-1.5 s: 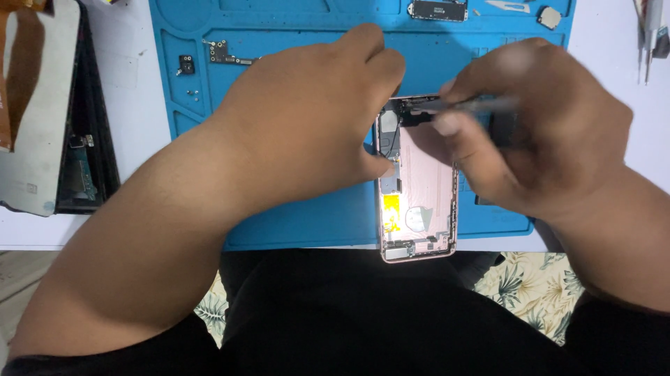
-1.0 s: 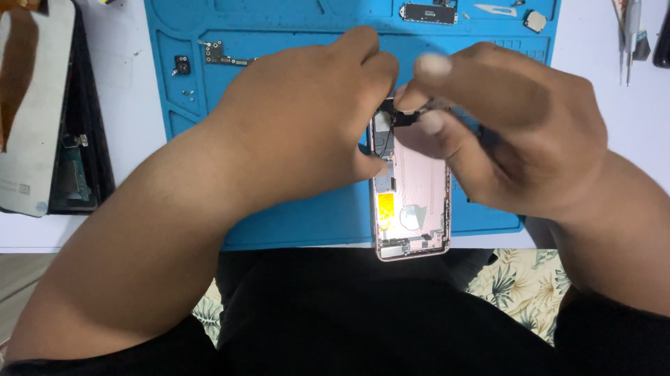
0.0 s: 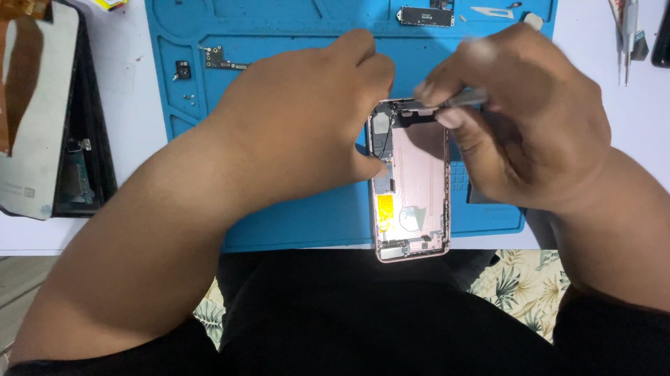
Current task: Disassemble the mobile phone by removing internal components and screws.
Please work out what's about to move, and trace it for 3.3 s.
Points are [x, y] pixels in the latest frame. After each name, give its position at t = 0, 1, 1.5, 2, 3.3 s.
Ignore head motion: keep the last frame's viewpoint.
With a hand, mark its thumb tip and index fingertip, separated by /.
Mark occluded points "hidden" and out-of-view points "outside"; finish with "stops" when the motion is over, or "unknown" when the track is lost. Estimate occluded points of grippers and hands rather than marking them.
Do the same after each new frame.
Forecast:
silver precision screwdriver with red cap: [461, 99] [494, 77] [478, 84] [454, 120] [455, 117]
right hand: [455, 112]/[469, 55] [470, 85]/outside [461, 97]/outside [446, 124]/[439, 106] [441, 136]/[436, 124]

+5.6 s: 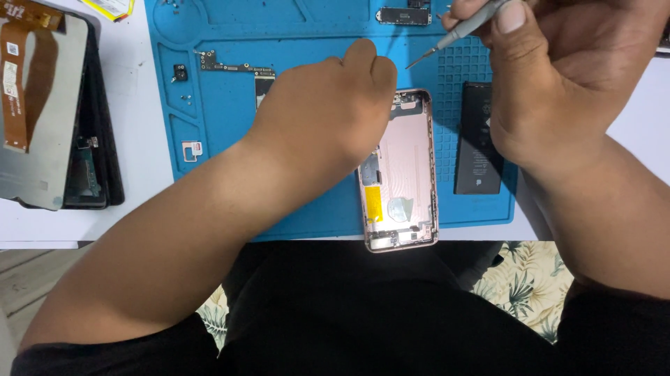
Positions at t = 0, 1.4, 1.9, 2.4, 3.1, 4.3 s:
silver precision screwdriver with red cap: [473, 23] outside [511, 1] [493, 17] stops
left hand: [381, 103]/[370, 95] [372, 95]/[376, 95] [375, 87]/[379, 103] [380, 97]/[381, 92] [348, 8]/outside [353, 32]/[355, 1]
right hand: [510, 3]/outside [498, 13]/outside [500, 13]/outside [501, 15]/outside [493, 13]/outside [501, 13]/outside

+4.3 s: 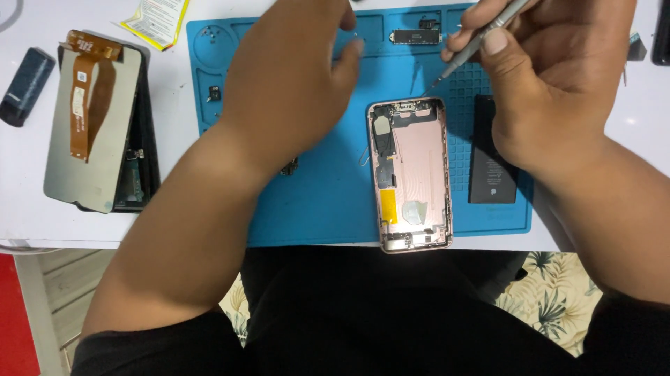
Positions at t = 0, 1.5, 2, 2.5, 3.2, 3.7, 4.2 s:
black loudspeaker module with silver patch: [384, 137] hidden hidden hidden [346, 8] [355, 13] [354, 19]
left hand: [358, 51]/[359, 24] [376, 143]/[390, 118] [372, 148]/[388, 113] [381, 125]/[392, 81] [318, 4]/[310, 34] [335, 10]/[336, 11] [333, 18]/[338, 18]
right hand: [492, 30]/outside [500, 29]/outside [497, 35]/[524, 2] [498, 36]/outside [487, 34]/outside [483, 38]/outside [483, 37]/outside

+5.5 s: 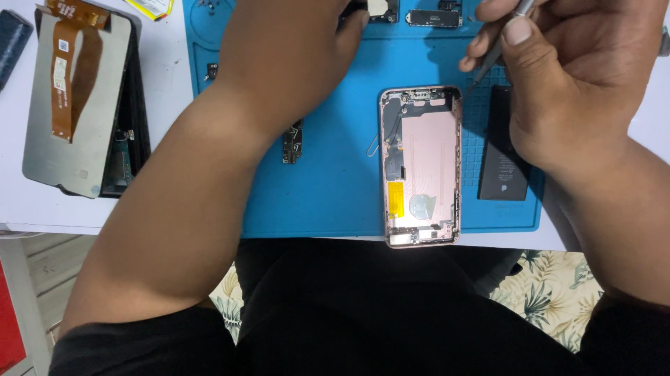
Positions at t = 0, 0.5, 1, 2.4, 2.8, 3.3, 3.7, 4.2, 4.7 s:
silver precision screwdriver with red cap: [517, 16] [532, 16] [538, 38] [516, 72] [508, 84] [502, 98] [502, 81] [503, 91] [482, 88]
left hand: [357, 15]/[357, 4] [377, 21]/[378, 4] [396, 82]/[385, 83] [387, 105]/[385, 100] [383, 107]/[381, 101] [380, 105]/[378, 102] [385, 105]/[381, 102] [382, 106]/[378, 103] [381, 102]/[374, 101]
right hand: [519, 23]/outside [535, 18]/outside [510, 48]/[509, 36] [499, 94]/[544, 16] [484, 107]/[520, 49] [482, 107]/[488, 79] [492, 104]/[545, 27] [472, 111]/[487, 67] [475, 105]/[472, 59]

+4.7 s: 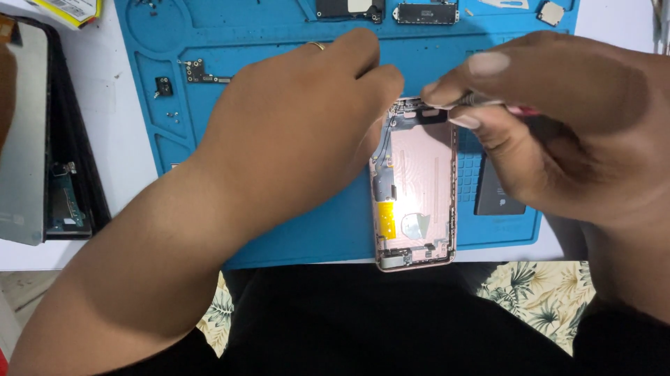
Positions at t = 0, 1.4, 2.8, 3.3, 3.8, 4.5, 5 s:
silver precision screwdriver with red cap: [485, 102] [492, 95] [482, 97] [506, 74] [505, 70] [490, 89] [466, 95]
left hand: [366, 108]/[359, 107] [374, 105]/[365, 92] [368, 102]/[362, 95] stops
right hand: [476, 121]/[473, 67] [485, 105]/[480, 66] [478, 107]/[482, 67] [490, 88]/outside [484, 85]/outside [485, 97]/[475, 70] [459, 121]/[492, 64]

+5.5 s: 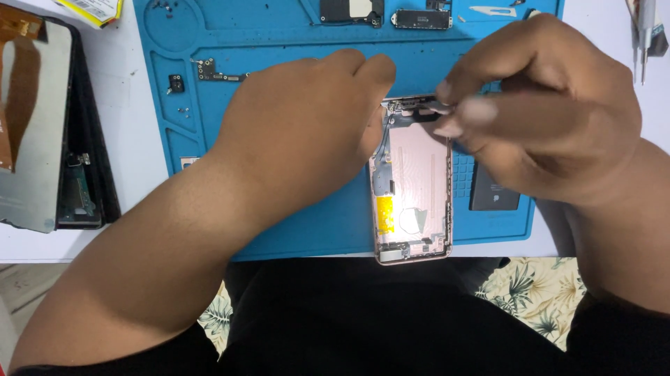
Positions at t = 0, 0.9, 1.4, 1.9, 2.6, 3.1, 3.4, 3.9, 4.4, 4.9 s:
silver precision screwdriver with red cap: [445, 109] [431, 99] [424, 94] [459, 85] [427, 96] [423, 91] [525, 53] [526, 57] [528, 62] [509, 67]
left hand: [371, 107]/[363, 102] [362, 104]/[361, 105] [368, 103]/[363, 104] [366, 103]/[365, 99] [369, 103]/[362, 102] [367, 103]/[362, 102] [358, 106]/[358, 105] [355, 106]/[359, 104] [359, 108]/[359, 106] [367, 106]/[364, 102]
right hand: [460, 120]/[455, 107] [432, 103]/[442, 93] [423, 102]/[444, 95] [445, 104]/[455, 87] [426, 104]/[443, 95] [431, 97]/[449, 93] [489, 45]/[488, 36] [540, 17]/[521, 15] [486, 78]/[482, 59] [476, 101]/outside

